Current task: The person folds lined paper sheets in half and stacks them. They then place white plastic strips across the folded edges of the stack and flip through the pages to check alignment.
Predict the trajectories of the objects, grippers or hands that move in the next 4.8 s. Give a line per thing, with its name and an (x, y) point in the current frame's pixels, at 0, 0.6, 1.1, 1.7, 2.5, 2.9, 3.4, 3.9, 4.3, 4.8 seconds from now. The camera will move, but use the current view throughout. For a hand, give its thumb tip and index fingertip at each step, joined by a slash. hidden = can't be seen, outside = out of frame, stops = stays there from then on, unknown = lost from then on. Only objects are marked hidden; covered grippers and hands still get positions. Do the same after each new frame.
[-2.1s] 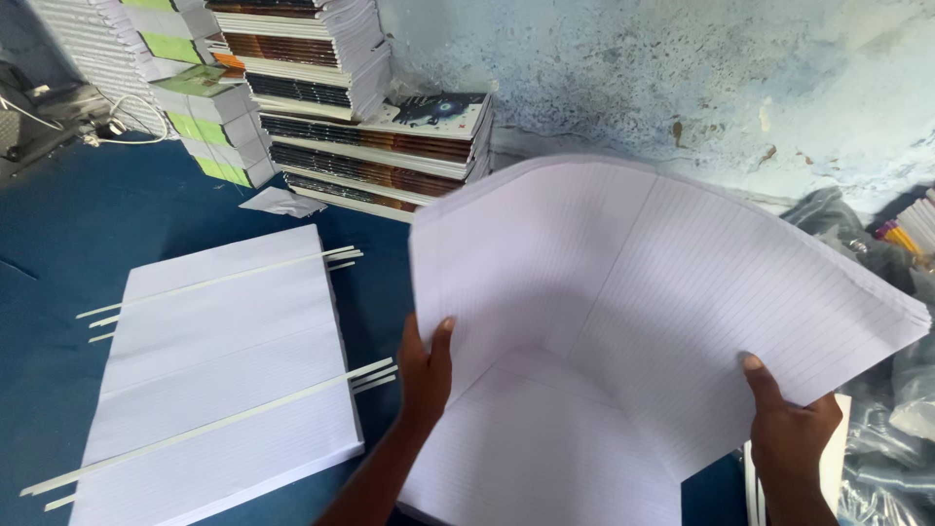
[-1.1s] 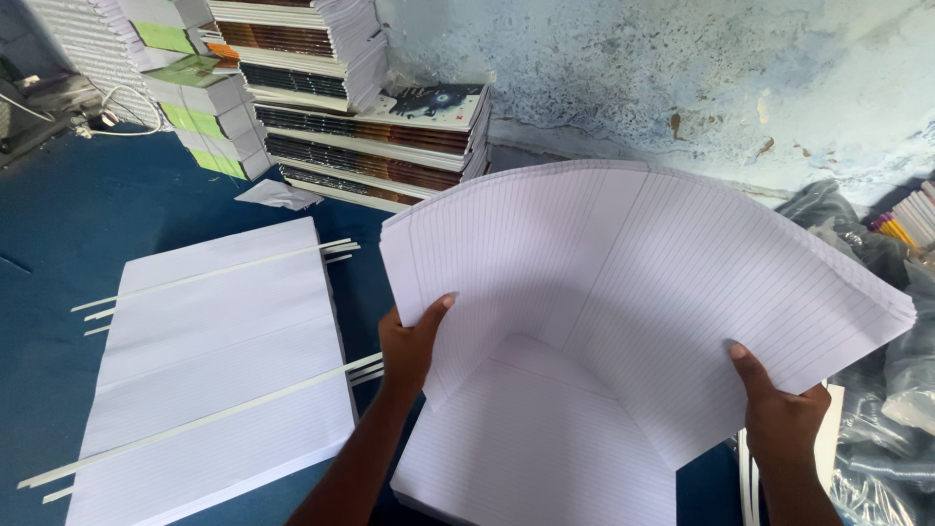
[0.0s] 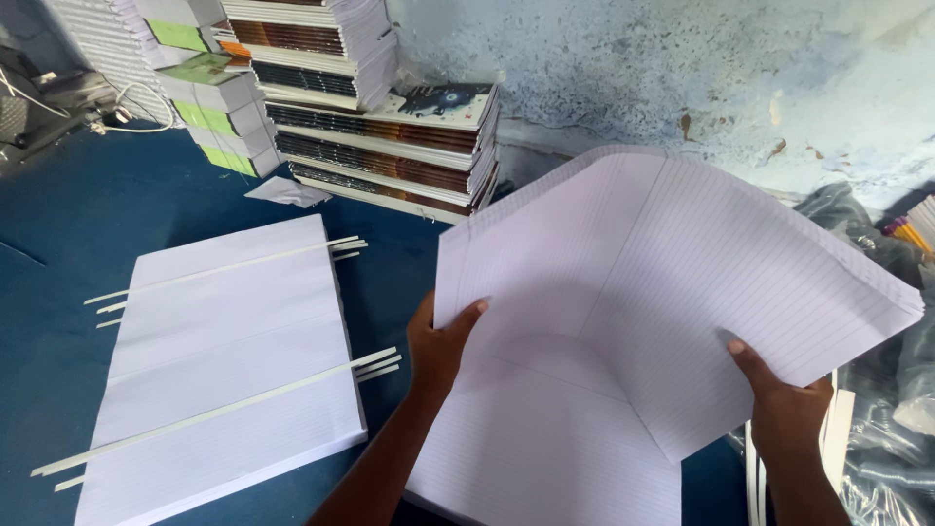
bundle of lined paper sheets: (621, 278) (620, 277) (624, 267) (619, 272) (620, 272) (627, 270) (616, 300) (579, 377) (564, 418) (564, 429)
left hand: (485, 302)/(469, 288) (478, 299)/(473, 301) (478, 295)/(472, 297) (486, 297)/(470, 285) (479, 300)/(471, 301) (471, 290)/(467, 291) (475, 235)/(458, 217) (483, 249)/(466, 214) (492, 286)/(479, 262) (482, 309)/(467, 284)
right hand: (731, 349)/(770, 340) (734, 349)/(762, 341) (744, 341)/(777, 335) (726, 344)/(766, 332) (734, 349)/(771, 346) (749, 343)/(788, 340) (766, 362)/(794, 347) (724, 453)/(754, 449) (705, 494)/(733, 503) (697, 509)/(730, 518)

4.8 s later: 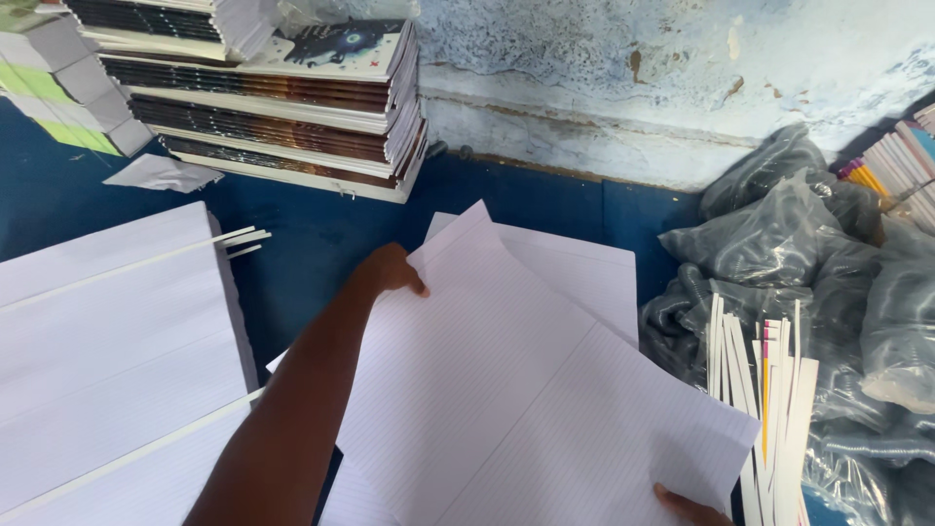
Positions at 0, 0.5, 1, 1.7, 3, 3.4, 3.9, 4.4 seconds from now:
left hand: (423, 296)/(405, 266) (416, 290)/(397, 286) (379, 294)/(359, 303) (369, 462)/(381, 470) outside (454, 521)/(440, 524) (439, 511)/(433, 507) (440, 518)/(427, 507)
right hand: (661, 474)/(691, 474) (659, 478)/(693, 475) (665, 475)/(696, 483) (662, 487)/(675, 466) (652, 471)/(673, 475) (653, 471)/(670, 475) (656, 474)/(673, 478) (716, 442)/(686, 460)

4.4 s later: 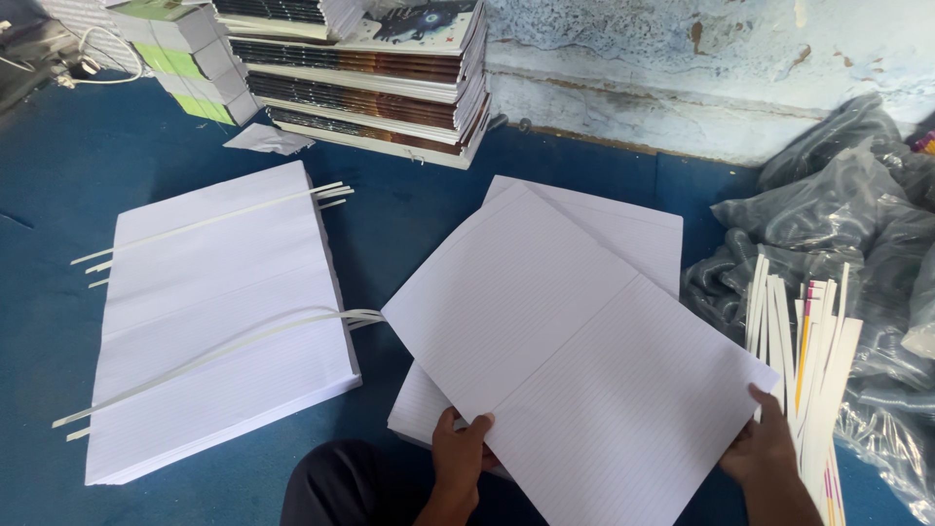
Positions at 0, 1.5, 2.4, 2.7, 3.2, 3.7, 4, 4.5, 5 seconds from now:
bundle of lined paper sheets: (562, 348) (571, 348) (569, 347) (571, 343) (580, 339) (583, 321) (559, 301) (439, 268) (274, 239)
left hand: (490, 414)/(478, 410) (484, 421)/(472, 416) (467, 395)/(459, 409) (473, 381)/(467, 382) (481, 375)/(468, 369) (457, 340)/(450, 330) (423, 313)/(422, 308) (285, 249)/(284, 239) (102, 206)/(114, 199)
right hand: (753, 386)/(722, 408) (687, 271)/(699, 310) (652, 317)/(667, 296) (652, 317)/(665, 298) (657, 306)/(666, 287) (671, 282)/(689, 265) (653, 266)/(672, 250) (541, 241)/(552, 224) (383, 215)/(395, 209)

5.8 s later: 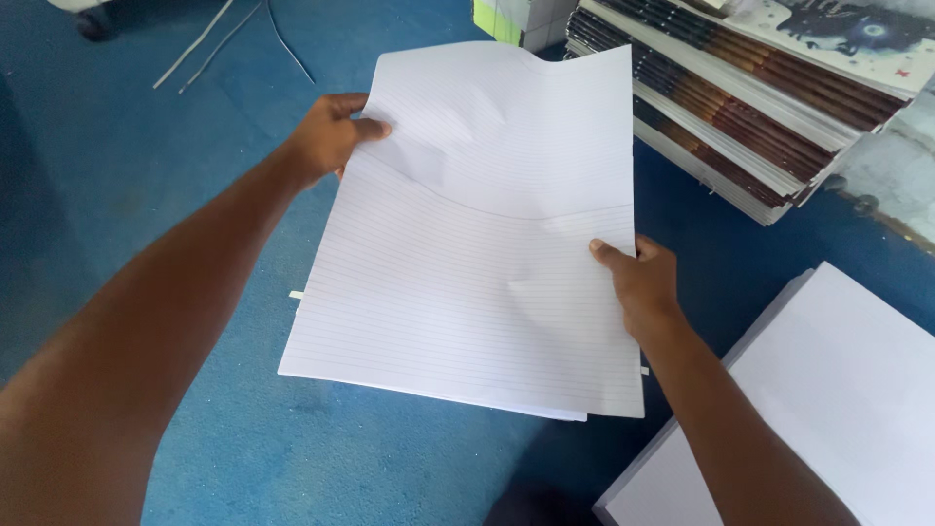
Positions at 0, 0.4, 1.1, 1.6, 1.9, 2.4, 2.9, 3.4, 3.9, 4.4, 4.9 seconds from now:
bundle of lined paper sheets: (494, 216) (485, 216) (487, 230) (485, 233) (487, 233) (483, 233) (484, 231) (481, 234) stops
left hand: (385, 129)/(387, 113) (385, 132)/(386, 116) (394, 178)/(391, 163) (388, 185)/(381, 195) (388, 185)/(375, 189) (388, 184)/(375, 186) (387, 184)/(368, 186) (397, 186)/(372, 192) (398, 183)/(370, 194) (398, 189)/(369, 202) (386, 181)/(348, 186)
right hand: (595, 245)/(601, 243) (582, 252)/(587, 247) (567, 269)/(573, 271) (567, 270)/(576, 271) (568, 271)/(578, 275) (569, 270)/(582, 271) (570, 271)/(580, 276) (564, 279)/(586, 296) (565, 265)/(585, 282) (560, 223)/(574, 242) (588, 222)/(600, 240)

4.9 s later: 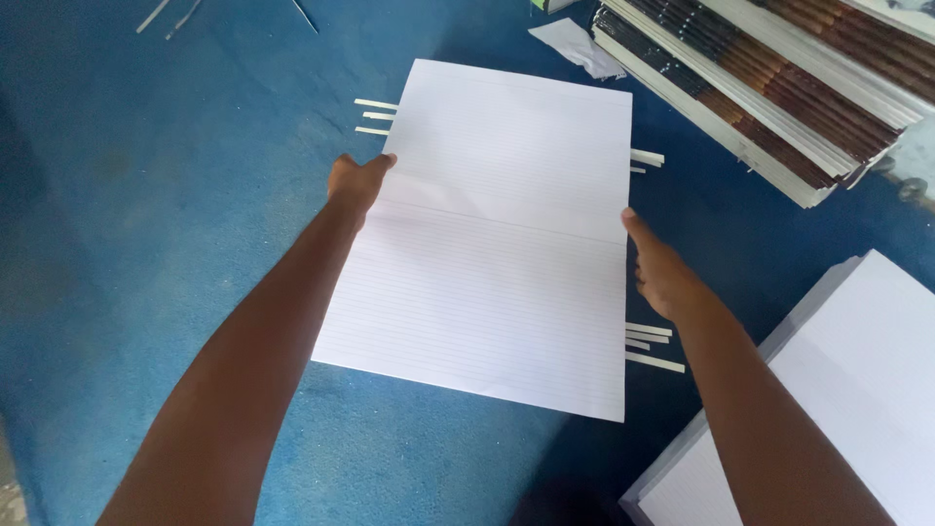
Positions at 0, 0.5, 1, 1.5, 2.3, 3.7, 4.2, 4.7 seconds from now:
left hand: (396, 160)/(353, 165) (364, 189)/(344, 195) (352, 236)/(351, 228) (399, 332)/(411, 327) (394, 334)/(427, 326) (434, 348)/(441, 356) (458, 357)/(471, 371) (469, 376)/(474, 383)
right hand: (624, 210)/(632, 228) (656, 245)/(657, 277) (649, 291)/(606, 318) (616, 343)/(577, 381) (653, 376)/(604, 377) (631, 345)/(635, 372) (581, 270)/(587, 286) (542, 203)/(557, 206)

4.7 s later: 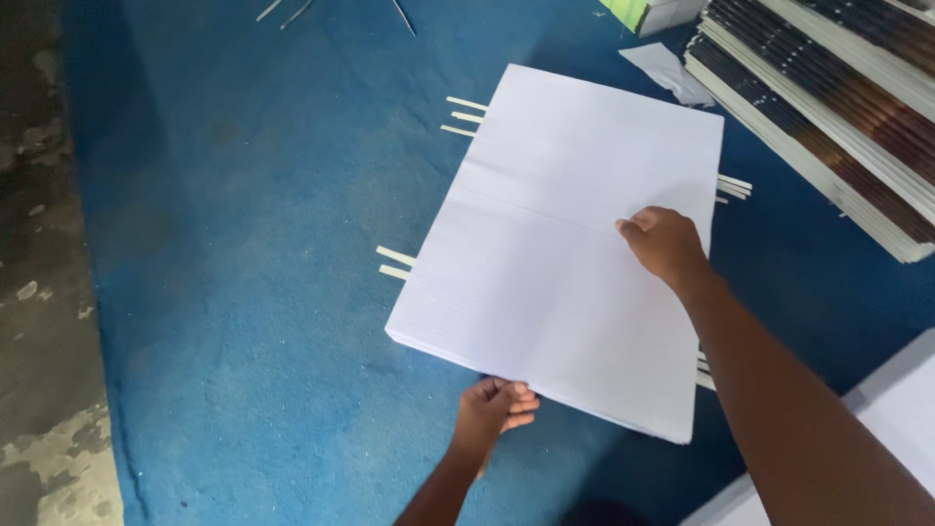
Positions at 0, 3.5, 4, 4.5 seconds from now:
bundle of lined paper sheets: (573, 228) (584, 243) (582, 242) (577, 246)
right hand: (619, 223)/(631, 228) (599, 87)/(629, 89) (600, 87)/(627, 88) (597, 94)/(627, 75)

